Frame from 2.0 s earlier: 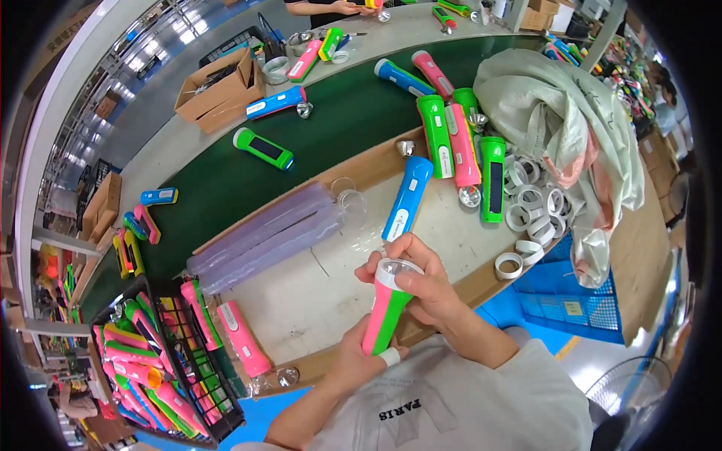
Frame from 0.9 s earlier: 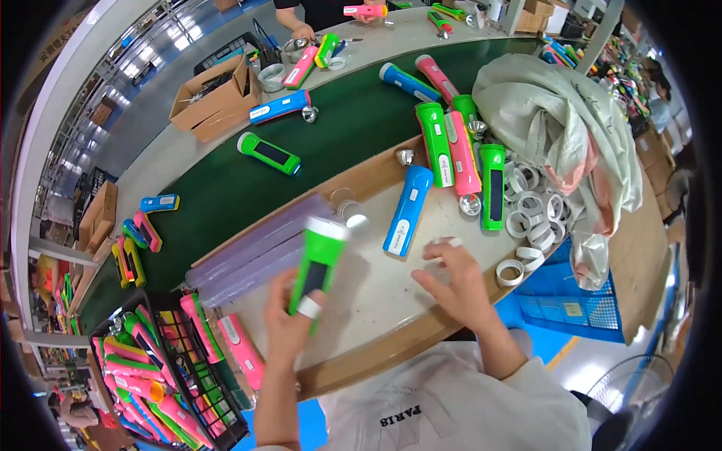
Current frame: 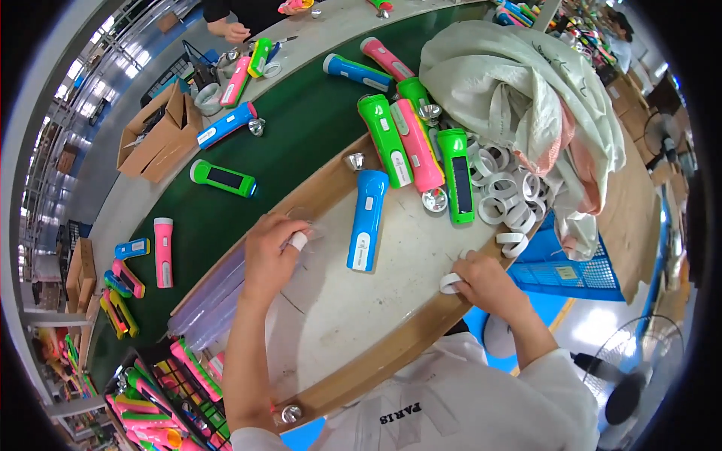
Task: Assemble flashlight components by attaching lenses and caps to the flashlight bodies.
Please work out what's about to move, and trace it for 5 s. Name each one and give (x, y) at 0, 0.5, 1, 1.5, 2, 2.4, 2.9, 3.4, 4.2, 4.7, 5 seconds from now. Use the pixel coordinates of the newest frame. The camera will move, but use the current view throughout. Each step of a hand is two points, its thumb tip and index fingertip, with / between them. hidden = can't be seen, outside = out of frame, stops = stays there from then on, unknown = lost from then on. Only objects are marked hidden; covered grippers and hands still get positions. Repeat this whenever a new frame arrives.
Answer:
blue and pink flashlight: (227, 125) (227, 125) (239, 121) (267, 128) (304, 275) (296, 299) (329, 335) (333, 323) (347, 322) (342, 307) (341, 341)
white ring cap: (452, 283) (335, 259) (342, 222) (355, 214) (355, 222) (350, 242) (358, 305) hidden hidden hidden (344, 289)
left hand: (300, 238)/(308, 229) (323, 261)/(315, 251) (230, 139)/(226, 113) (263, 154)/(245, 123) (263, 306)/(291, 272) (291, 334)/(268, 298) (323, 370)/(315, 329) (313, 357)/(312, 323) (328, 358)/(331, 322) (321, 341)/(324, 307) (343, 358)/(345, 337)
right hand: (458, 285)/(461, 275) (352, 223)/(330, 254) (363, 198)/(338, 232) (372, 188)/(342, 222) (375, 186)/(335, 201) (346, 226)/(327, 218) (366, 314)/(324, 286) (338, 268)/(324, 288) (357, 267)/(342, 293) (348, 256)/(335, 276) (375, 275)/(339, 267)

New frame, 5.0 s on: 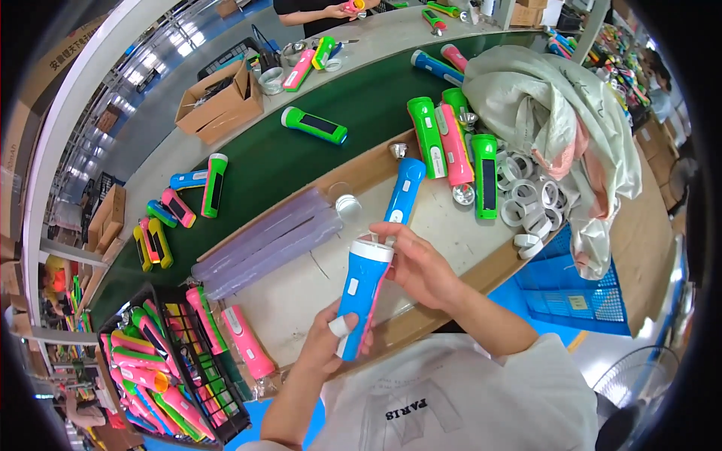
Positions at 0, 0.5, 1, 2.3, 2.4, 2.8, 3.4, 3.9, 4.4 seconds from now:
blue and pink flashlight: (360, 299) (362, 338) (358, 288) (288, 151) stops
blue and yellow flashlight: (403, 196) (403, 196) (403, 196) (403, 196) (403, 196) (403, 196) (393, 194) (353, 262) (334, 283)
white ring cap: (372, 247) (357, 295) (359, 254) (292, 121) stops
white ring cap: hidden hidden hidden (448, 233) (437, 232) (397, 222) (427, 203) (403, 220) (391, 235)
left hand: (358, 316)/(362, 301) (404, 370)/(402, 338) (381, 328)/(368, 292) (336, 225)/(348, 217) (340, 224)/(351, 216) (348, 212)/(348, 205) (388, 225)/(380, 190) (327, 289)/(337, 256) (304, 309)/(322, 278)
right hand: (404, 233)/(372, 227) (393, 289)/(386, 270) (383, 252)/(383, 242) (457, 234)/(460, 224) (442, 235)/(445, 227) (410, 201)/(387, 214) (449, 184)/(428, 200) (419, 197)/(391, 208) (400, 211)/(375, 220)

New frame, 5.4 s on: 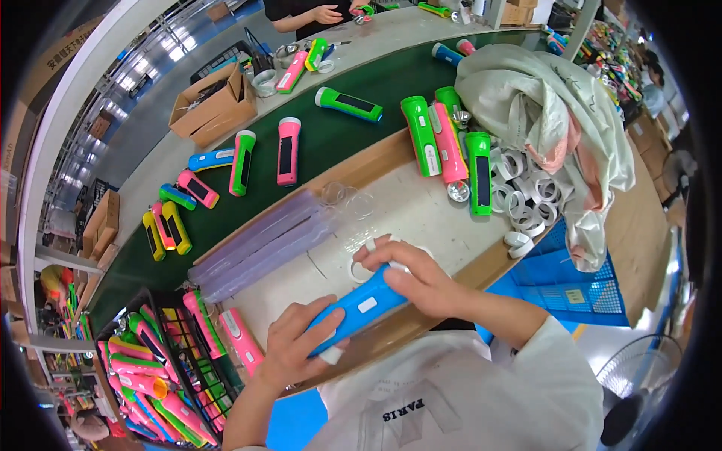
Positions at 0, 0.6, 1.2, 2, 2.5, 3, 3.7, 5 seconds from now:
blue and yellow flashlight: (359, 309) (359, 302) (348, 314) (373, 318) (372, 324) (375, 311) (373, 287) (386, 308)
white ring cap: (398, 271) (398, 277) (408, 285) (422, 296) (415, 285) (409, 276) (376, 248) (396, 273)
left hand: (338, 342)/(343, 310) (341, 334)/(353, 313) (334, 347)/(333, 306) (357, 350)/(359, 312) (360, 362)/(359, 313) (364, 341)/(356, 304) (382, 319)/(359, 288) (404, 340)/(391, 322)
right hand: (385, 277)/(365, 264) (378, 251)/(366, 272) (369, 283)/(355, 283) (409, 270)/(378, 280) (412, 291)/(380, 289) (397, 255)/(376, 277) (385, 241)/(371, 233) (392, 275)/(383, 259)

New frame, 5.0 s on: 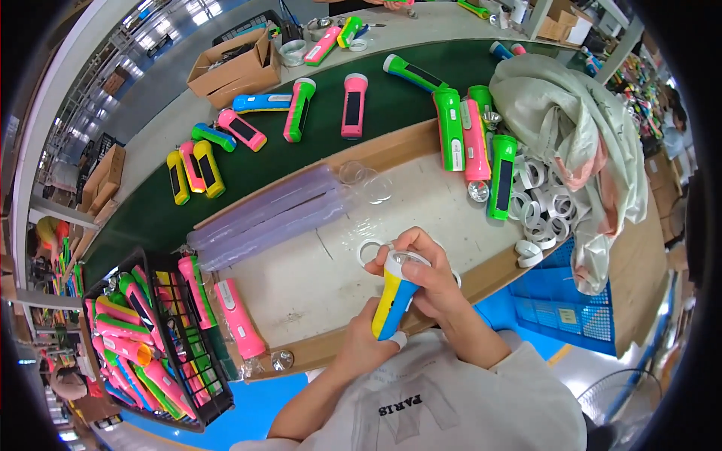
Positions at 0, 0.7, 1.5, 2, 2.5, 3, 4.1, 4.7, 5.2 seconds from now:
blue and yellow flashlight: (396, 299) (402, 287) (360, 287) (279, 304) (273, 316) (287, 311) (295, 315) (308, 315) (309, 321)
white ring cap: (407, 264) (414, 247) (388, 251) (351, 303) (357, 295) stops
left hand: (405, 333)/(393, 313) (403, 329)/(384, 270) (326, 329)/(339, 271) (274, 348)/(269, 299) (275, 361)/(266, 309) (292, 351)/(277, 304) (306, 351)/(287, 309) (316, 352)/(298, 308) (319, 359)/(298, 316)
right hand: (407, 266)/(398, 247) (419, 249)/(409, 226) (382, 259)/(372, 243) (354, 317)/(352, 293) (387, 263)/(384, 244) (400, 205)/(405, 191) (411, 245)/(406, 226) (398, 231)/(393, 217) (404, 226)/(395, 210)

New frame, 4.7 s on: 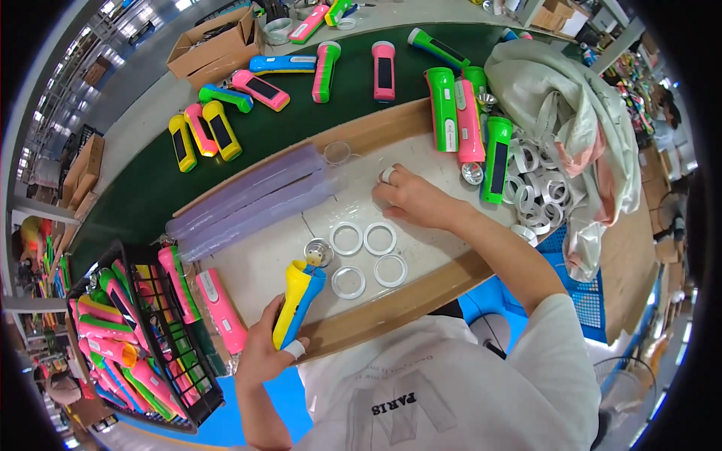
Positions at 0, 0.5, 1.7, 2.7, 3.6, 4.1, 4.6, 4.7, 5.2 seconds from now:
blue and yellow flashlight: (297, 304) (295, 319) (326, 328) (377, 317) (376, 263) (383, 271) (412, 236) (430, 255) (401, 338)
white ring cap: (390, 271) (390, 271) (390, 270) (406, 295) (404, 264) (403, 246) (411, 201) (419, 212) (397, 263)
left hand: (308, 343)/(286, 297) (310, 350)/(286, 305) (327, 378)/(307, 313) (325, 360)/(329, 299) (330, 294)/(344, 242) (335, 310)/(347, 245) (360, 285)/(338, 230) (383, 306)/(351, 251) (415, 348)/(407, 314)
right hand: (390, 213)/(384, 199) (395, 208)/(386, 191) (389, 300)/(378, 250) (404, 325)/(384, 275) (377, 203)/(355, 229) (381, 213)/(351, 223) (415, 201)/(385, 189) (431, 211)/(397, 193) (401, 266)/(388, 250)

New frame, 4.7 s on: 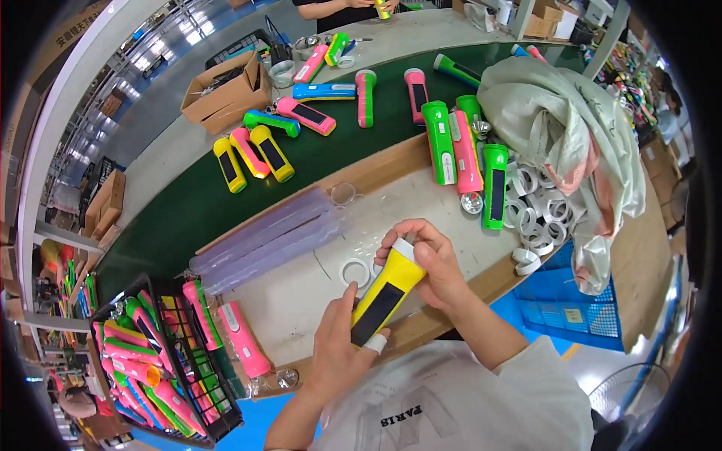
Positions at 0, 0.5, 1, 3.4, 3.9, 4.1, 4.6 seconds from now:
blue and yellow flashlight: (385, 295) (346, 355) (350, 317) (159, 237) stops
blue and yellow flashlight: hidden hidden hidden (261, 146) (279, 211) (305, 269) (325, 331)
white ring cap: (406, 250) (383, 297) (377, 277) (151, 217) stops
left hand: (386, 333)/(355, 285) (414, 371)/(409, 340) (388, 335)/(365, 315) (285, 164)/(281, 161) (281, 243)/(274, 243) (297, 324)/(285, 317) (248, 379)/(274, 376)
right hand: (420, 247)/(393, 231) (393, 298)/(384, 284) (370, 275)/(377, 264) (400, 214)/(403, 211) (406, 281)/(400, 238) (402, 279)/(399, 237) (393, 294)/(383, 250)

